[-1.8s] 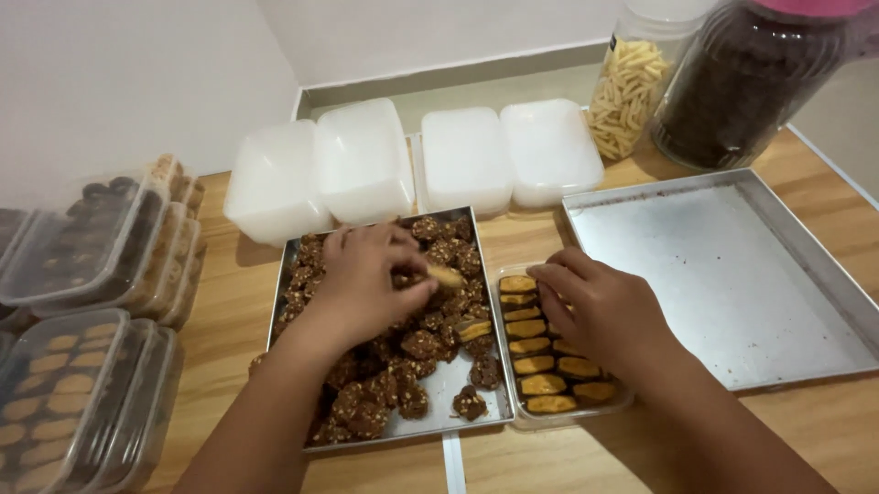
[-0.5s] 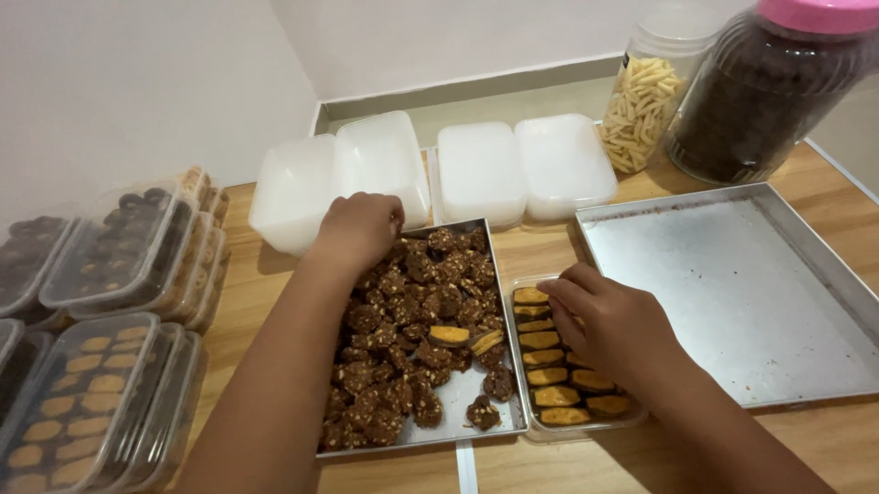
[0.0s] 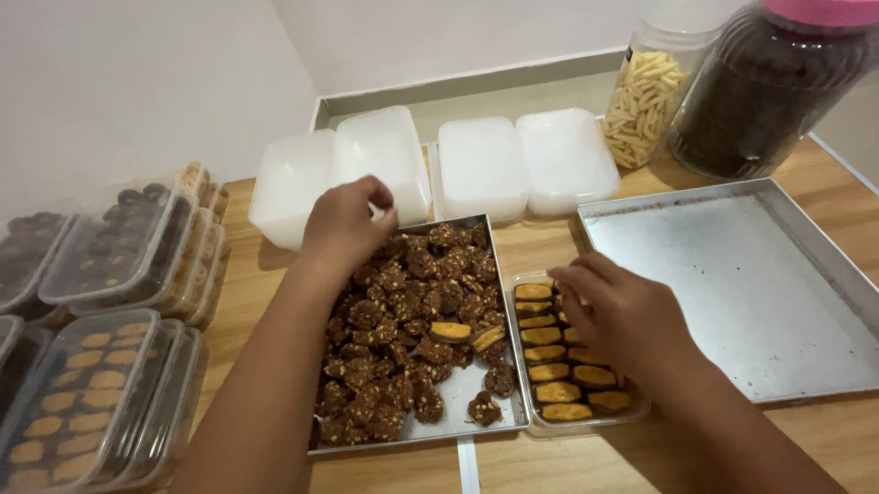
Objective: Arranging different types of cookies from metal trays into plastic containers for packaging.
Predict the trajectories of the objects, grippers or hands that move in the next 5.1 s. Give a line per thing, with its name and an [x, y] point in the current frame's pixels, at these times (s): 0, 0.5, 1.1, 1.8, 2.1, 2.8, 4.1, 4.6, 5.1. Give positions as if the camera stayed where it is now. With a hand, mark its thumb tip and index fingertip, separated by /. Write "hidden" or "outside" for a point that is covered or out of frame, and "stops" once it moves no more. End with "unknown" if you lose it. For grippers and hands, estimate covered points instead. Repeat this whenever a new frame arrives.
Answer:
yellow-topped chocolate-edged cookie: hidden [555, 271] [570, 299] [578, 305] [594, 295] [575, 305] [603, 253] [579, 307] [588, 306]
left hand: [394, 213]/[389, 206] [553, 271]/[538, 258] [546, 409]/[531, 380] [551, 430]/[522, 422] [551, 430]/[524, 420] [550, 428]/[524, 421] [552, 426]/[517, 427] stops
right hand: [566, 285]/[552, 276] [564, 286]/[560, 258] [595, 307]/[587, 294] [596, 321]/[587, 308] [607, 314]/[602, 299] [588, 309]/[584, 307] [612, 268]/[597, 242] [577, 321]/[544, 294] [568, 321]/[537, 293]

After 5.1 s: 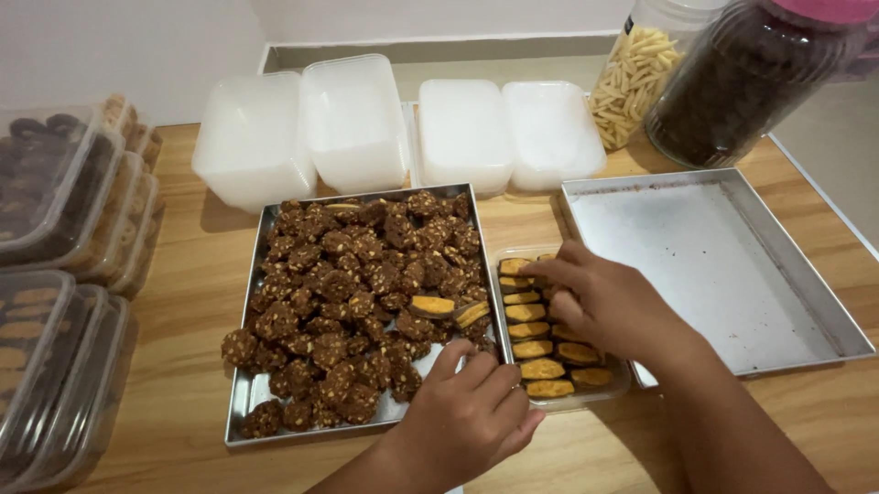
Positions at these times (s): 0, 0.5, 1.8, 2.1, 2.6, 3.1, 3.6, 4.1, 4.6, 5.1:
yellow-topped chocolate-edged cookie: [575, 284] [584, 283] [580, 283] [580, 283] [580, 283] [580, 283] [581, 284] [581, 284] [563, 282] [556, 280]
yellow-topped chocolate-edged cookie: hidden hidden [592, 314] [597, 309] [597, 311] [590, 304] [558, 310] [562, 324] stops
right hand: [557, 298]/[524, 268] [606, 292]/[587, 281] [593, 315]/[614, 299] [601, 314]/[607, 306] [607, 322]/[600, 312] [599, 318]/[596, 303] [568, 319]/[565, 307] [603, 294]/[605, 298] [587, 297]/[584, 292] [576, 287]/[568, 277]

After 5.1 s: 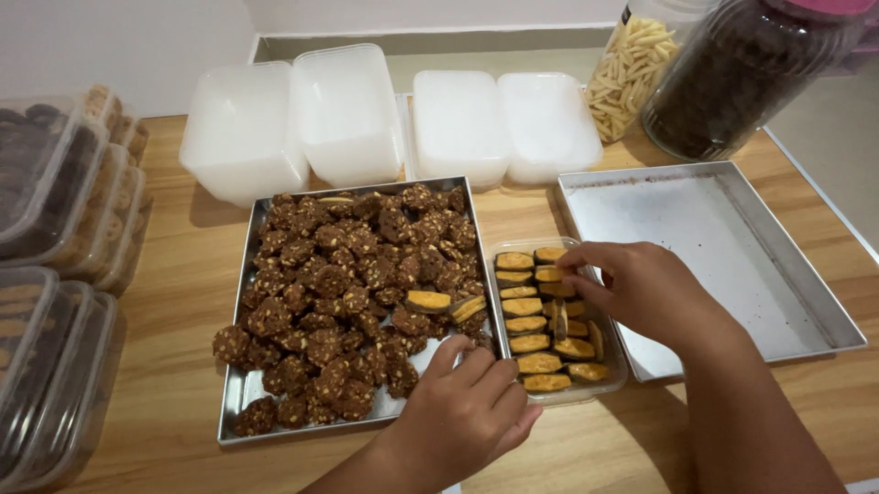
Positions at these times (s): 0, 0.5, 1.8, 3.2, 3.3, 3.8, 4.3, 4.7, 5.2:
yellow-topped chocolate-edged cookie: [429, 301] [429, 301] [429, 301] [509, 338] [514, 331] [552, 260] [553, 258] [553, 270] [553, 270]
yellow-topped chocolate-edged cookie: [559, 320] [559, 320] [559, 285] hidden hidden [558, 282] stops
yellow-topped chocolate-edged cookie: [574, 328] [574, 328] [574, 328] [574, 328] [574, 328] [574, 328] [574, 328] [562, 327] [548, 333]
left hand: [542, 400]/[508, 403] [542, 401]/[507, 402] [538, 399]/[511, 388] [515, 352]/[499, 344] [517, 358]/[501, 329] [529, 403]/[500, 368] stops
right hand: [573, 282]/[564, 272] [583, 301]/[554, 294] [579, 309]/[579, 301] [523, 350]/[509, 325] [524, 343]/[517, 328] [579, 273]/[570, 264] [577, 273]/[573, 264] [583, 335]/[579, 332] [568, 346]/[570, 340]

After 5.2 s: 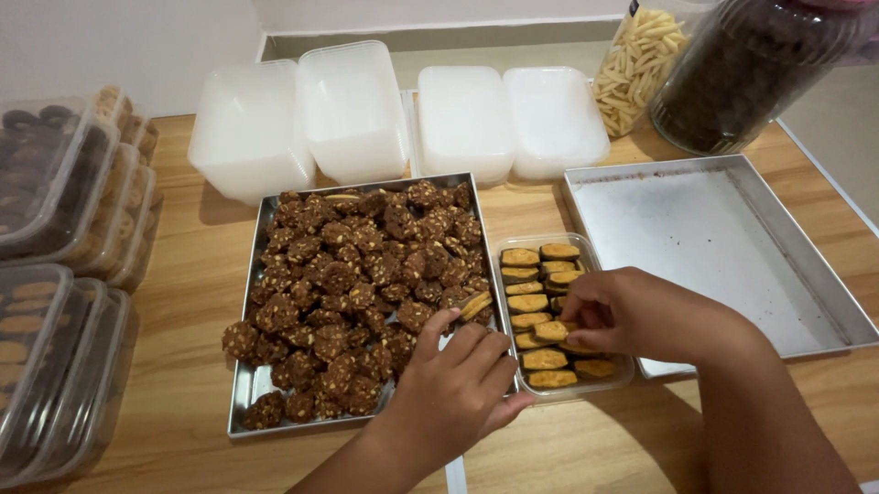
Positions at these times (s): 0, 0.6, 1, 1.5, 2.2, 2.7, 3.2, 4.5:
yellow-topped chocolate-edged cookie: [475, 305] [475, 305] [475, 305] [507, 313] [513, 336] [511, 330] [514, 330] [560, 254]
left hand: [537, 397]/[504, 368] [480, 327]/[458, 296] [463, 327]/[459, 298] [492, 333]/[486, 313] [514, 349]/[506, 326] [511, 347]/[499, 318] [511, 343]/[498, 321] [540, 397]/[523, 388]
right hand: [574, 343]/[576, 337] [575, 294]/[571, 292] [574, 290]/[569, 288] [533, 327]/[512, 291] [527, 337]/[513, 328] [528, 338]/[518, 324] [526, 347]/[512, 321] [581, 264]/[573, 256]

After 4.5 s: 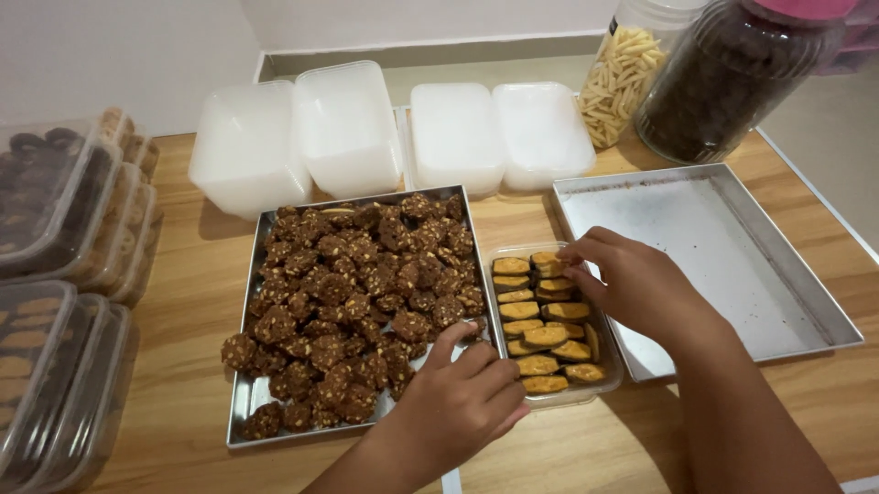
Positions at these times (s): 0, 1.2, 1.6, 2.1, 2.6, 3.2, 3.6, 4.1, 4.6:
yellow-topped chocolate-edged cookie: [548, 261] [552, 271] [551, 269] [551, 269] [551, 269] [548, 268] [550, 271] [545, 269] [545, 280]
yellow-topped chocolate-edged cookie: [545, 336] [545, 336] [544, 333] [525, 282] [515, 286] stops
right hand: [569, 270]/[562, 263] [583, 274]/[554, 272] [549, 349]/[544, 330] [539, 297]/[537, 282] [573, 260]/[555, 251] [570, 271]/[555, 263] [570, 273]/[563, 273] [552, 273]/[552, 269] [551, 291]/[547, 281]

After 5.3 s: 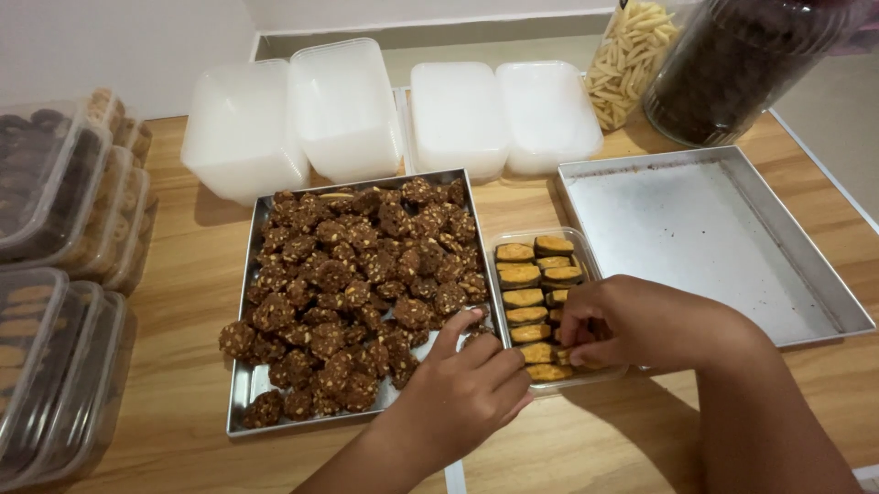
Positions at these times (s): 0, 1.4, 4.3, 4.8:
clear plastic container lid: [549, 108] [549, 108] [541, 117] [523, 113]
right hand: [578, 360]/[573, 352] [571, 258]/[555, 254] [499, 171]/[502, 159] [504, 159]/[510, 152]

